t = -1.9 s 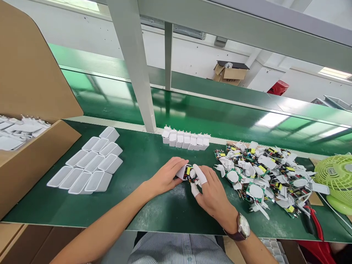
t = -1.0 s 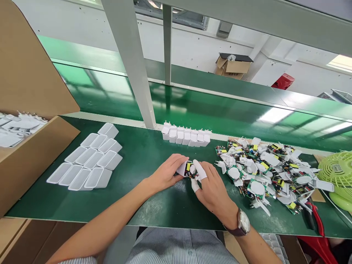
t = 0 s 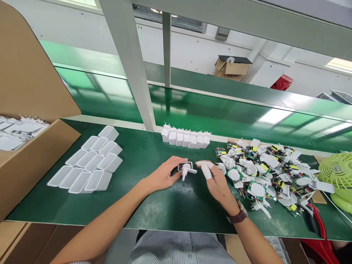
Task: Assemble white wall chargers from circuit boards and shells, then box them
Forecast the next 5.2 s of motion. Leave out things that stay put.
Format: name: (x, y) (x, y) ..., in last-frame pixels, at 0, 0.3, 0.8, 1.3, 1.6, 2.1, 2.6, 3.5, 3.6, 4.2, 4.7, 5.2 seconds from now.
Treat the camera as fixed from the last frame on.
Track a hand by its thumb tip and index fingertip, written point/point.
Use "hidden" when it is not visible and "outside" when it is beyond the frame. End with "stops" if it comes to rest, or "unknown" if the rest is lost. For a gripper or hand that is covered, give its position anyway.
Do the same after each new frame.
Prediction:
white charger shell: (184, 167) (185, 162) (185, 165) (185, 165) (184, 165) (184, 164) (189, 170) (188, 167) (189, 168) (187, 166) (186, 167) (157, 133)
circuit board with plug cap: (186, 169) (185, 161) (184, 163) (181, 162) (180, 162) (179, 161) hidden hidden hidden hidden hidden hidden
left hand: (182, 173)/(189, 161) (182, 170)/(183, 149) (186, 175)/(178, 145) (178, 164)/(179, 147) (177, 164)/(178, 147) (176, 163)/(178, 147) (190, 182)/(186, 158) (192, 178)/(189, 171) (193, 178)/(189, 168) (189, 171)/(192, 167) (187, 174)/(187, 172) (160, 137)/(156, 136)
right hand: (201, 169)/(196, 164) (188, 174)/(181, 166) (190, 172)/(183, 164) (190, 173)/(184, 163) (189, 172)/(184, 162) (188, 174)/(183, 163) (194, 166)/(187, 164) (185, 177)/(191, 151) (185, 177)/(191, 151) (184, 176)/(187, 156) (183, 177)/(189, 155) (184, 179)/(188, 157)

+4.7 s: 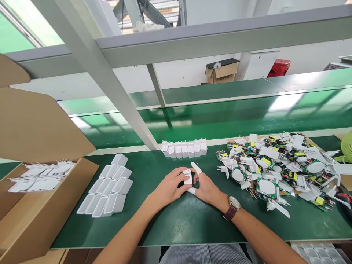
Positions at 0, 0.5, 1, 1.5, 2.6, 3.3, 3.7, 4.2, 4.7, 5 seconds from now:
white charger shell: (188, 177) (157, 151) (163, 151) (164, 152) (158, 155) stops
white charger shell: (120, 160) (120, 160) (120, 160) (120, 160) (177, 174) (180, 176) (183, 177) (183, 179) (183, 179) (186, 180)
circuit board with plug cap: hidden hidden hidden hidden (223, 160) (205, 188) (208, 186) (201, 183) (201, 185) (192, 182)
left hand: (188, 184)/(188, 182) (160, 155)/(157, 154) (167, 158)/(167, 145) (169, 161)/(168, 145) (181, 177)/(184, 170) (184, 186)/(182, 167) (187, 187)/(186, 168) (188, 189)/(186, 169) (188, 195)/(183, 165) (187, 190)/(186, 168)
right hand: (188, 188)/(190, 165) (189, 189)/(189, 167) (190, 189)/(188, 167) (192, 189)/(189, 170) (229, 160)/(225, 161) (208, 195)/(204, 190) (208, 183)/(206, 171) (207, 193)/(204, 173) (209, 191)/(203, 177) (201, 190)/(195, 176)

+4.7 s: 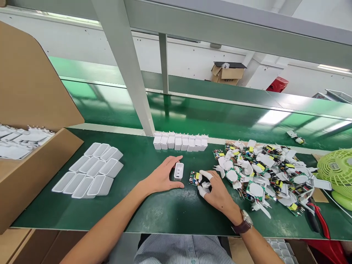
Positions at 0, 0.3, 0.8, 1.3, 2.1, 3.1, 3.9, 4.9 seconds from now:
white charger shell: (179, 171) (182, 172) (180, 173) (180, 173) (181, 173) (180, 168) (181, 168) (186, 170)
circuit board with plug cap: (196, 179) (193, 175) (189, 174) (189, 174) (189, 173) (175, 169) (177, 169) hidden
left hand: (183, 186)/(182, 157) (183, 181)/(185, 160) (183, 180)/(185, 157) (183, 181)/(185, 157) (184, 181)/(185, 157) (181, 171)/(178, 149) (179, 171)/(179, 152) (189, 180)/(185, 158)
right hand: (204, 186)/(200, 172) (200, 184)/(198, 170) (198, 182)/(195, 164) (197, 182)/(191, 163) (197, 180)/(192, 161) (186, 175)/(179, 168) (188, 174)/(182, 168) (191, 166)/(184, 171)

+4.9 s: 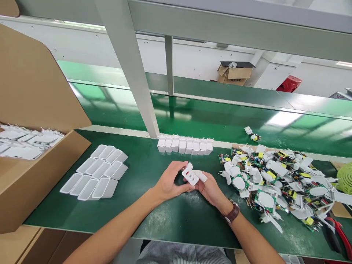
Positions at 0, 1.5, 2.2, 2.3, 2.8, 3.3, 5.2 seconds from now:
white charger shell: (190, 176) (182, 178) (153, 145) stops
white charger shell: (117, 170) (117, 170) hidden hidden hidden hidden (141, 164)
row of empty white shells: (94, 166) (94, 166) hidden hidden hidden hidden (119, 161)
left hand: (193, 186)/(189, 163) (184, 189)/(184, 184) (149, 145)/(148, 141) (129, 136)/(130, 131) (116, 156)/(106, 145) (106, 196)/(83, 173) (142, 173)/(141, 173)
right hand: (195, 172)/(189, 176) (185, 190)/(191, 164) (188, 189)/(189, 168) (188, 190)/(189, 169) (188, 190)/(188, 172) (190, 191)/(188, 176) (216, 192)/(203, 177)

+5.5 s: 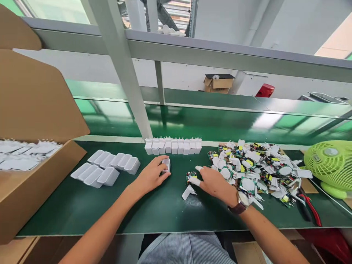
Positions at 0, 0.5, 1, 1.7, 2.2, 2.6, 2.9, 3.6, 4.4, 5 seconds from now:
white charger shell: (166, 166) hidden hidden (178, 173) (177, 173) (177, 172) (177, 173) (176, 168) (176, 166) (180, 169)
circuit board with plug cap: (191, 178) (195, 173) (200, 166) (185, 172) (183, 171) (183, 171) (183, 171) (176, 166) (172, 167) hidden
right hand: (197, 178)/(197, 174) (189, 186)/(196, 180) (201, 178)/(200, 164) (193, 182)/(188, 163) (191, 180)/(186, 160) (191, 179)/(186, 158) (190, 179)/(184, 159) (183, 177)/(175, 169) (183, 173)/(178, 166) (185, 167)/(180, 166)

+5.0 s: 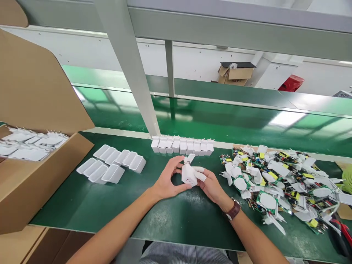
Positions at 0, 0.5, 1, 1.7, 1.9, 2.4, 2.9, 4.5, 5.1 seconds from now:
white charger shell: (189, 175) (190, 176) (191, 172) (195, 177) (195, 177) (193, 174) (190, 177) (193, 175) (197, 174)
left hand: (190, 186)/(184, 159) (190, 185)/(184, 160) (188, 178)/(187, 165) (194, 181)/(194, 169) (194, 182)/(194, 169) (193, 184)/(189, 173) (188, 181)/(188, 178) (194, 188)/(195, 167) (197, 179)/(195, 165)
right hand: (195, 173)/(189, 170) (195, 173)/(189, 173) (187, 183)/(196, 157) (202, 174)/(189, 168) (202, 175)/(189, 168) (195, 181)/(196, 159) (186, 189)/(193, 158) (198, 179)/(194, 160) (203, 171)/(190, 173)

